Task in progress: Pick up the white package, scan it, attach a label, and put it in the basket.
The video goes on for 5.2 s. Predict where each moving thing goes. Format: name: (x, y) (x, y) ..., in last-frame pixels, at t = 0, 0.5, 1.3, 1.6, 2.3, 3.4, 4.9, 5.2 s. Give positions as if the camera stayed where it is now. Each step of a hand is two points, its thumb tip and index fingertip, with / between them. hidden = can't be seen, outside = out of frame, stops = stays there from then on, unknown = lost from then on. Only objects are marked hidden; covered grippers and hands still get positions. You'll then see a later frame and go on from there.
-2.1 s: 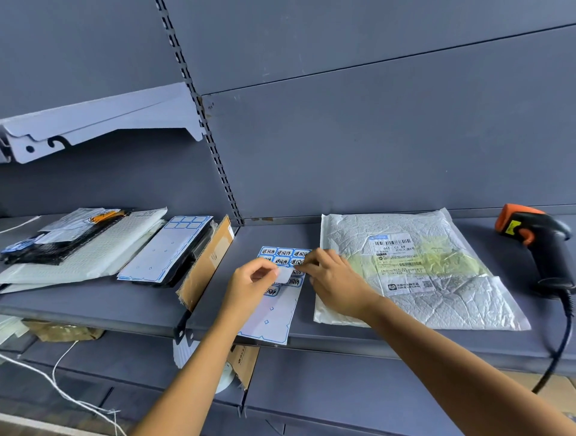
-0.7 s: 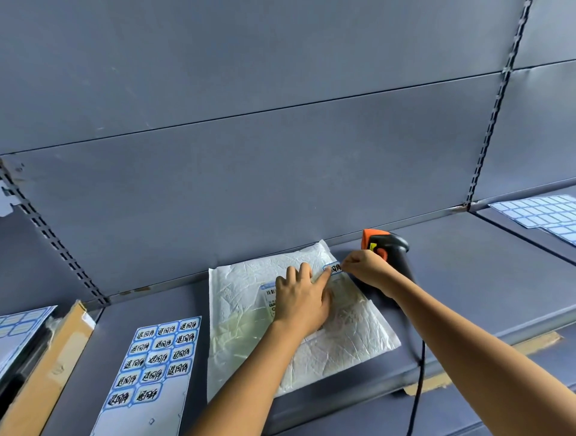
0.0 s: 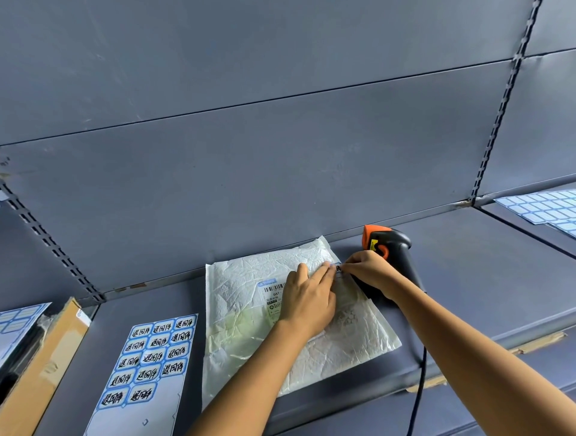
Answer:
large flat white mailer with green patch: (290, 317) (290, 317) (387, 282) outside hidden outside outside outside
blue-bordered sticker label: (336, 268) (337, 270) (452, 220) outside hidden outside outside outside
left hand: (328, 288)/(330, 270) (336, 295)/(331, 274) (281, 263)/(292, 260) (384, 302)/(403, 309) outside outside outside outside
right hand: (339, 266)/(340, 270) (349, 271)/(351, 274) (446, 258)/(437, 242) outside unknown

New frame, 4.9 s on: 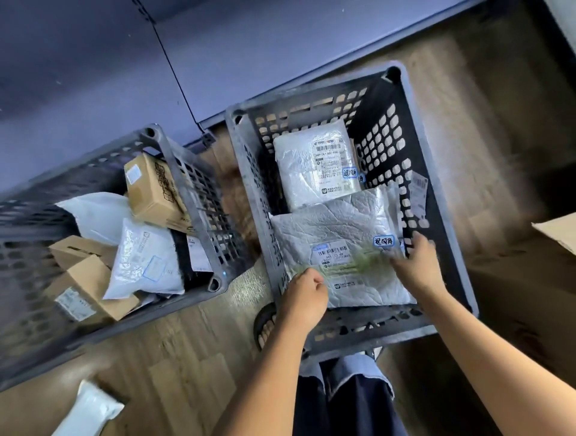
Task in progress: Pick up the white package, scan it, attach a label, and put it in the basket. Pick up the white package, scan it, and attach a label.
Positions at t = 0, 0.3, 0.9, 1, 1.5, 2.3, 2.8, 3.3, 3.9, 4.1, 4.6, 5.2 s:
narrow white bubble mailer: (87, 412) (87, 412) (87, 412) (87, 412) (87, 412) (86, 433) outside hidden hidden hidden hidden hidden
blue-bordered sticker label: (384, 241) (358, 268) outside hidden hidden hidden hidden hidden hidden hidden hidden hidden
left hand: (319, 279)/(324, 280) (283, 288)/(292, 282) outside outside outside (102, 431)/(72, 412) outside unknown
right hand: (384, 254)/(406, 238) (346, 259)/(359, 224) outside outside outside (88, 410)/(93, 392) outside unknown

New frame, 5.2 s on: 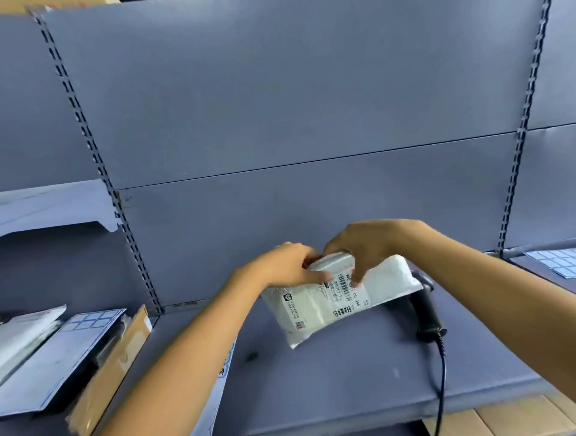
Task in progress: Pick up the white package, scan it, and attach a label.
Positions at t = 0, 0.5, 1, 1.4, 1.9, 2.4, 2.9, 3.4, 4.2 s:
narrow white bubble mailer: (340, 292) (297, 260) (283, 298) (286, 338) (273, 347) (273, 347) (273, 347) (290, 340) (310, 282)
black and orange barcode scanner: (423, 304) (423, 304) (423, 304) (423, 304) (423, 304) (423, 304) (423, 304) (415, 295) (366, 269)
left hand: (335, 276)/(322, 268) (282, 254)/(287, 265) (249, 285)/(249, 302) (203, 391)/(204, 357) (198, 400)/(199, 362) (197, 405)/(205, 363) (238, 321)/(251, 315) (285, 322)/(259, 321) (305, 284)/(298, 269)
right hand: (351, 287)/(323, 264) (326, 247)/(325, 239) (302, 284)/(296, 279) (300, 317)/(309, 320) (216, 373)/(207, 370) (193, 389)/(186, 385) (259, 317)/(250, 316) (413, 314)/(429, 314) (354, 288)/(368, 272)

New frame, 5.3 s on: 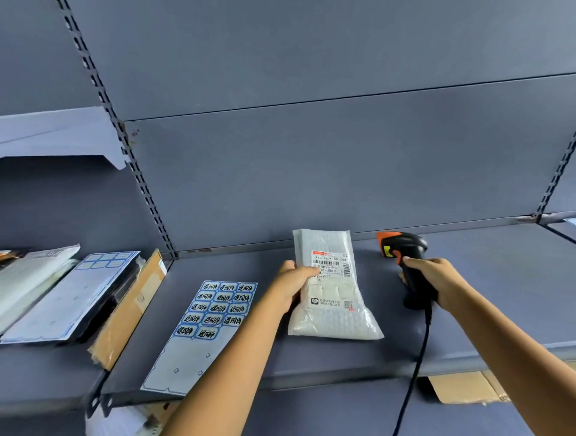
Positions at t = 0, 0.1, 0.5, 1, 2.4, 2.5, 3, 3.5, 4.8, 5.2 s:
blue-bordered sticker label: (207, 333) (207, 333) (207, 333) hidden hidden hidden hidden (231, 301) (325, 249) (326, 250)
left hand: (318, 271)/(309, 268) (316, 271)/(305, 271) (238, 297)/(243, 292) (216, 339)/(220, 312) (203, 345)/(220, 313) (203, 341)/(218, 309) (203, 339)/(217, 311) (203, 341)/(215, 310) (310, 260)/(313, 241) (314, 261)/(319, 245)
right hand: (401, 262)/(404, 269) (400, 262)/(410, 273) (408, 252)/(440, 245) (225, 320)/(212, 318) (215, 323)/(219, 330) (216, 324)/(220, 331) (218, 326)/(220, 330) (237, 296)/(237, 298) (337, 249)/(330, 251) (339, 245)/(329, 249)

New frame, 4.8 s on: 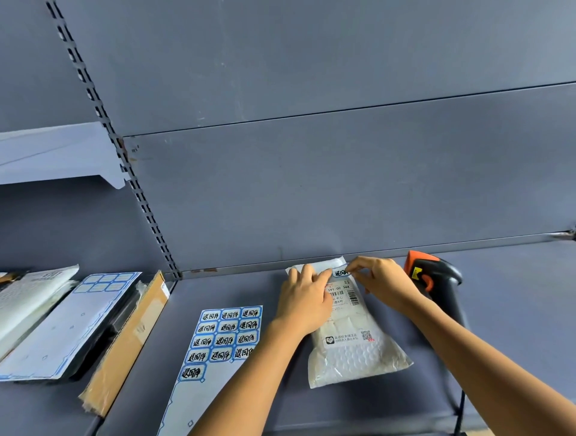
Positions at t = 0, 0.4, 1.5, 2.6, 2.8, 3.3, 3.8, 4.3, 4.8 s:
narrow white bubble mailer: (344, 324) (344, 324) (350, 324) outside hidden hidden hidden hidden outside
blue-bordered sticker label: (341, 272) (342, 273) (341, 271) outside hidden hidden hidden hidden outside
left hand: (325, 285)/(328, 263) (329, 286)/(335, 266) (319, 276)/(309, 256) outside outside unknown
right hand: (355, 272)/(346, 274) (356, 267)/(345, 272) (345, 307)/(353, 313) outside unknown

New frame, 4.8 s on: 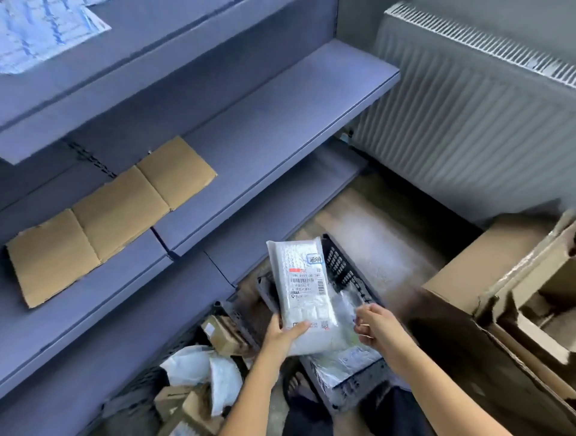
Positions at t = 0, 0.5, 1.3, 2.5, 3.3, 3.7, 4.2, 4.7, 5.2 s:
narrow white bubble mailer: (304, 295) (330, 285) (333, 278) (321, 278) (321, 278) (321, 278) hidden hidden hidden
small square white package: (225, 382) (225, 382) (225, 382) (225, 377) (126, 408) outside outside hidden hidden
blue-bordered sticker label: (314, 259) (332, 263) (332, 261) hidden hidden hidden hidden hidden hidden
left hand: (316, 322)/(291, 312) (340, 295)/(326, 297) (335, 286)/(320, 296) (226, 384)/(205, 389) (116, 422)/(123, 420) outside outside outside unknown
right hand: (355, 312)/(358, 317) (356, 316)/(360, 317) (345, 308)/(348, 309) (228, 395)/(226, 394) (143, 410)/(163, 398) outside/(2, 417) unknown

